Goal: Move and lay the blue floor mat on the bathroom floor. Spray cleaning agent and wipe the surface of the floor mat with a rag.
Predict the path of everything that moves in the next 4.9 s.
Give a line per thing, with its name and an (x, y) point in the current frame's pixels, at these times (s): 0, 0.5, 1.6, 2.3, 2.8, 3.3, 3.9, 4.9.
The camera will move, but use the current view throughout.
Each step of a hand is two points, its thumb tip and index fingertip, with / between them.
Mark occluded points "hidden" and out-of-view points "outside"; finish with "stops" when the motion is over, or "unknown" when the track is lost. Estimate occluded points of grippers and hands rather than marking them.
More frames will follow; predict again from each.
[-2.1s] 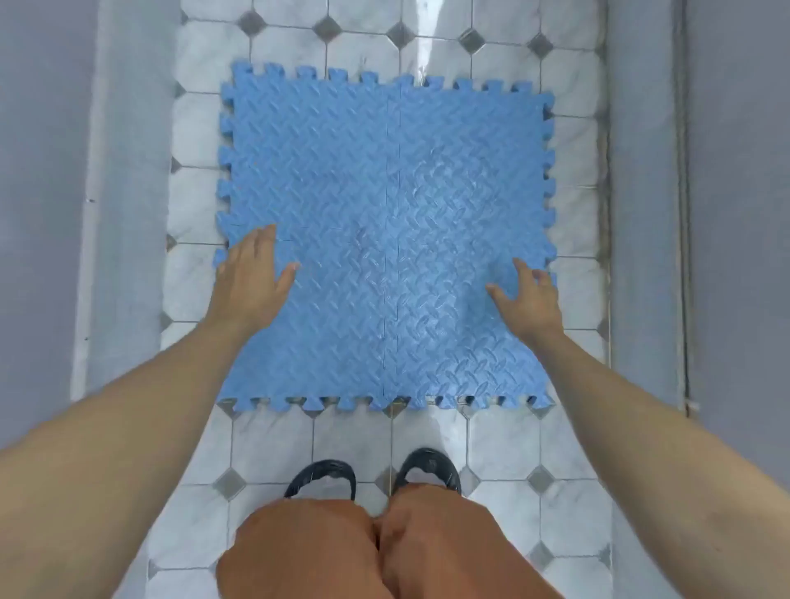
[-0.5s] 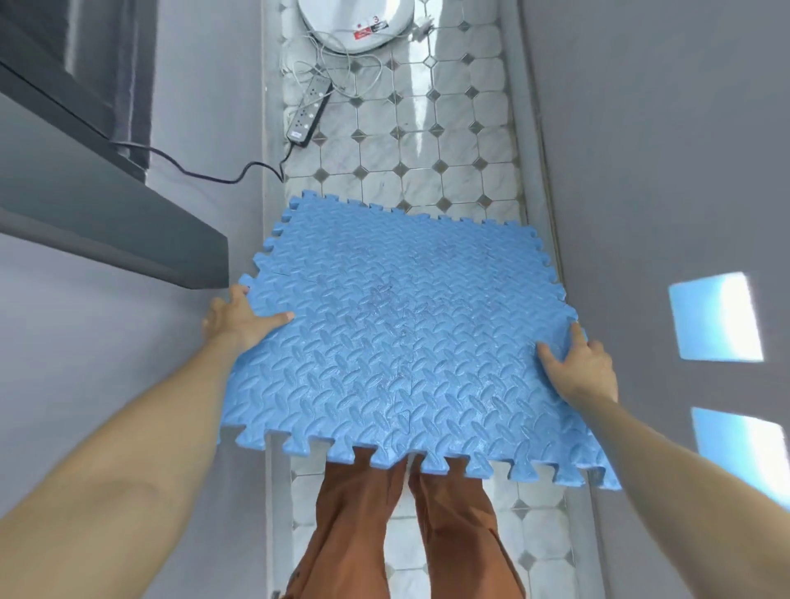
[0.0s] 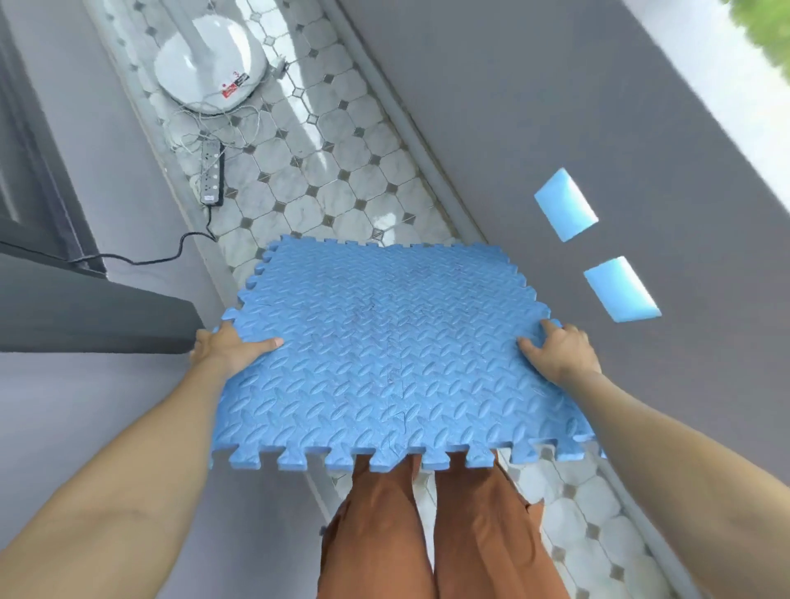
blue foam floor mat: (397, 340) (497, 423) outside outside outside outside outside outside
left hand: (283, 338)/(231, 324) (382, 347)/(329, 302) outside outside outside/(652, 591) (594, 571)/(623, 561) outside unknown
right hand: (522, 339)/(545, 329) (645, 506)/(668, 507) outside outside outside outside outside unknown

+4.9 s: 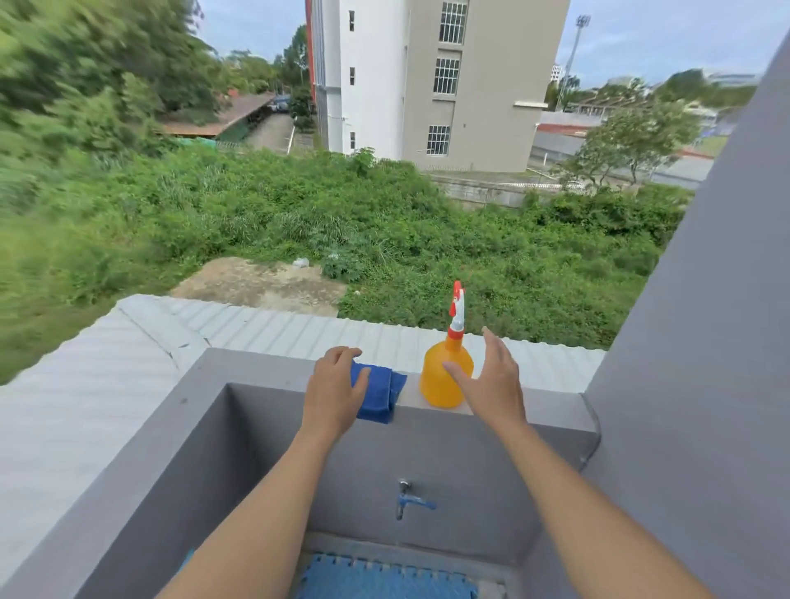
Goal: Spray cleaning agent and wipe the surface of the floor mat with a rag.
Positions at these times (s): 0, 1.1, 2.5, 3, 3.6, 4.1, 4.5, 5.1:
dark blue rag: (377, 392) (355, 405) outside outside outside outside outside outside
orange spray bottle: (447, 364) (433, 407) outside outside outside outside outside outside
left hand: (363, 368)/(357, 351) (355, 380)/(356, 388) outside outside outside outside outside outside
right hand: (446, 362)/(485, 330) (434, 352)/(448, 326) outside outside outside outside outside outside

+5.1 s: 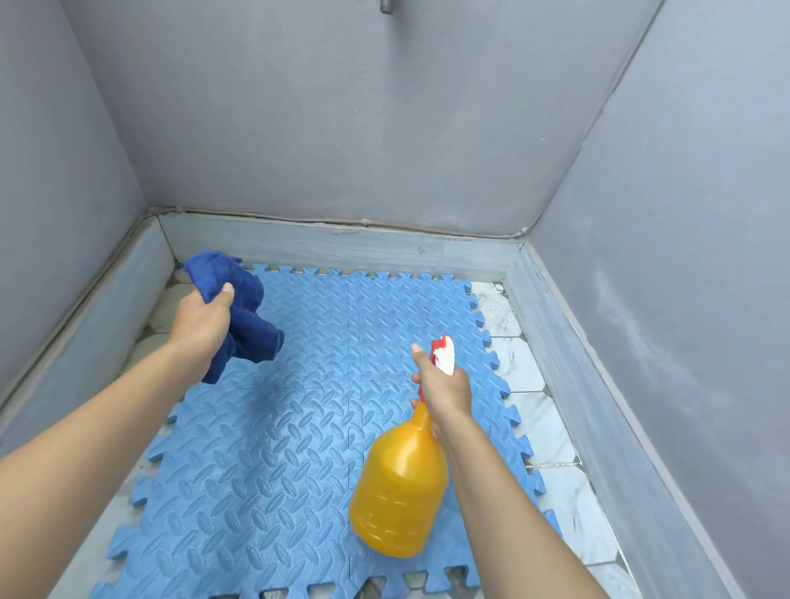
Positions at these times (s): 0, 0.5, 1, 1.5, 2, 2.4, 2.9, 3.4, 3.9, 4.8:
dark blue rag: (235, 315) (223, 325) (169, 320) (149, 359) (229, 349) (247, 347) (299, 349) (294, 360) (291, 363) (351, 375)
orange spray bottle: (404, 472) (412, 455) (408, 483) (422, 580) outside outside outside outside outside outside
left hand: (225, 283)/(229, 284) (213, 292)/(211, 298) (154, 287)/(161, 287) (138, 325)/(150, 329) (228, 317)/(237, 313) (249, 315)/(245, 318) (302, 320)/(299, 318) (298, 329)/(296, 328) (295, 333)/(291, 333) (360, 333)/(359, 336)
right hand: (417, 346)/(422, 368) (420, 331)/(428, 358) (311, 397)/(332, 412) (301, 513)/(339, 507) (395, 563)/(443, 576) outside (524, 549)/(526, 575) (484, 488)/(490, 517) (459, 482)/(474, 510) (648, 541)/(643, 540)

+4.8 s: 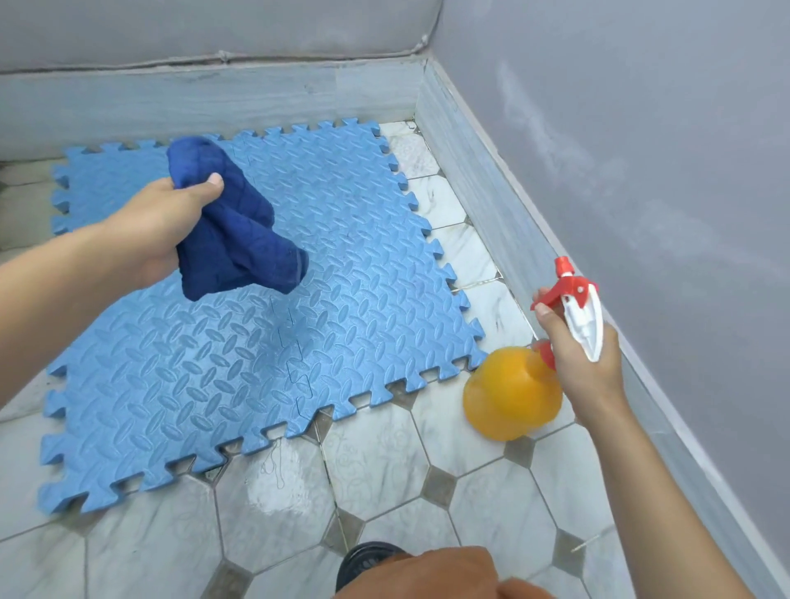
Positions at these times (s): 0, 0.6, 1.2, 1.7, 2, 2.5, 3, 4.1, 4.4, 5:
dark blue rag: (232, 225) (229, 224) (197, 258) (232, 254) (197, 253) (161, 194) (267, 148) (115, 210) (324, 153) (139, 226)
orange spray bottle: (521, 383) (542, 371) hidden hidden hidden hidden hidden hidden hidden hidden
left hand: (222, 170)/(227, 178) (222, 173)/(227, 182) (153, 220)/(148, 217) (134, 295)/(101, 274) (130, 301)/(105, 284) (125, 305)/(97, 282) stops
right hand: (542, 304)/(537, 304) (418, 386)/(430, 399) (223, 237)/(209, 240) (209, 238)/(210, 228) (190, 264)/(189, 241) (130, 209)/(152, 182) (254, 151)/(267, 136) (105, 235)/(100, 212) (319, 161)/(328, 147) (143, 244)/(138, 224)

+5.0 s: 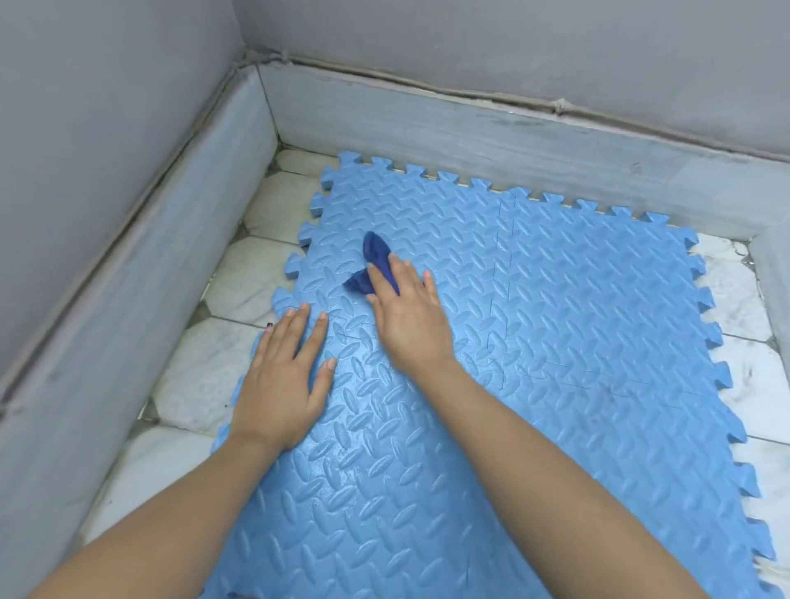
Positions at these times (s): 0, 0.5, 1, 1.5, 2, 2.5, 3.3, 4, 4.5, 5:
dark blue rag: (378, 272) (368, 211) (397, 222) (658, 255) (601, 254) (416, 328) (350, 309) (382, 510) (433, 496) (737, 475)
left hand: (330, 359)/(320, 316) (332, 358)/(323, 315) (334, 358)/(325, 318) (333, 358)/(323, 321) (332, 359)/(321, 319) (315, 355)/(313, 315) (236, 388)/(262, 344) (233, 407)/(262, 352) (343, 417)/(329, 370) (341, 421)/(326, 370)
right hand: (374, 295)/(377, 266) (344, 232)/(359, 204) (360, 217)/(374, 197) (646, 265)/(656, 247) (594, 248)/(610, 227) (386, 366)/(407, 324) (333, 340)/(338, 304) (394, 580)/(376, 512) (431, 554)/(419, 493) (716, 494)/(729, 461)

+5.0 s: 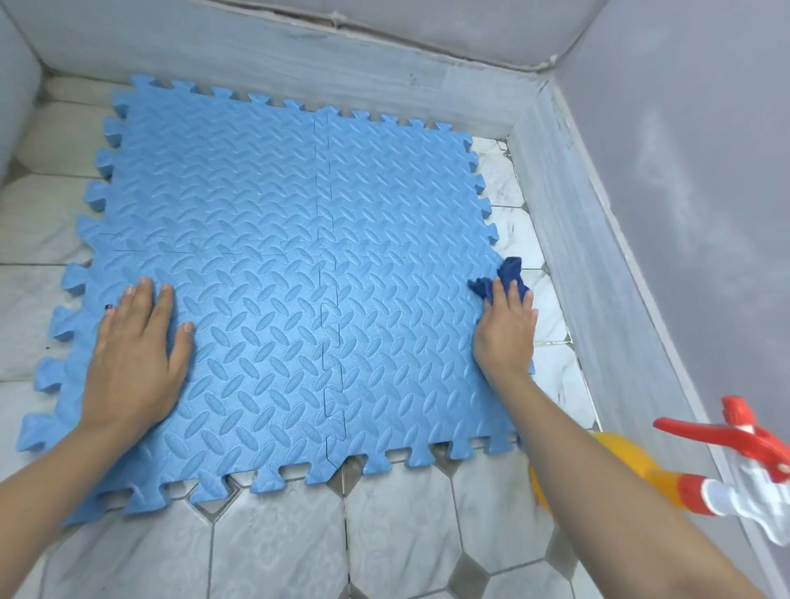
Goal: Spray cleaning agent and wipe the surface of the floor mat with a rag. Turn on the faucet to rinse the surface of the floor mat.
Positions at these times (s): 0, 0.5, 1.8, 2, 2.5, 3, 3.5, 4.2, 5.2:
dark blue rag: (502, 290) (354, 243) (280, 184) (375, 157) (311, 265) (394, 301) (398, 303) hidden hidden
left hand: (184, 323)/(160, 288) (183, 323)/(158, 291) (212, 331)/(198, 296) (214, 332)/(199, 298) (212, 340)/(193, 296) (236, 288)/(218, 275) (219, 210)/(202, 177) outside outside
right hand: (492, 306)/(499, 284) (351, 266)/(349, 239) (297, 223)/(280, 195) (382, 193)/(385, 173) (317, 293)/(307, 281) (419, 304)/(426, 280) (427, 294)/(431, 287) outside outside

